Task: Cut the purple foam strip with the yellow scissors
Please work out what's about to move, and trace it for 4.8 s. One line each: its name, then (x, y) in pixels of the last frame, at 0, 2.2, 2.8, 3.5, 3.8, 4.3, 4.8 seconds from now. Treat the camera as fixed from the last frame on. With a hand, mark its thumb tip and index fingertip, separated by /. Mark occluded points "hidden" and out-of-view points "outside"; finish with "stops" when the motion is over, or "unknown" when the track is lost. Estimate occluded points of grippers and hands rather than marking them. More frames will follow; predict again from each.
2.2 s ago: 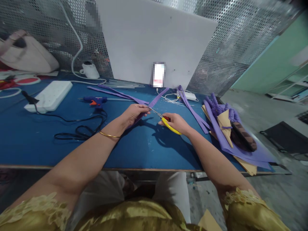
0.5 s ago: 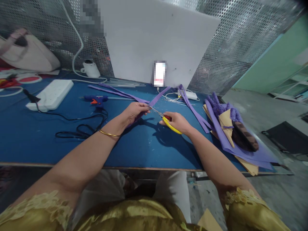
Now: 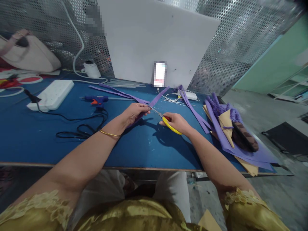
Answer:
yellow-handled scissors: (165, 119) (165, 123) (168, 128) stops
purple foam strip: (146, 109) (140, 122) stops
right hand: (159, 123)/(165, 123) (161, 125)/(165, 119) (164, 124)/(165, 118) stops

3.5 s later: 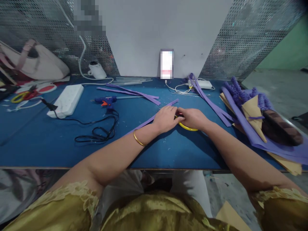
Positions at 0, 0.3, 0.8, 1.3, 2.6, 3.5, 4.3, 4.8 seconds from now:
yellow-handled scissors: (180, 123) (180, 122) (180, 122) (180, 122) (180, 115) (183, 111) (180, 114) (180, 113)
purple foam strip: (151, 119) (151, 119) (151, 119) (151, 119) hidden (160, 108) stops
right hand: (179, 119)/(176, 113) (178, 119)/(176, 114) (179, 119)/(176, 114) (179, 119)/(176, 114) (175, 116)/(179, 114) (176, 115)/(176, 116) (174, 118)/(180, 117) (174, 118)/(181, 119)

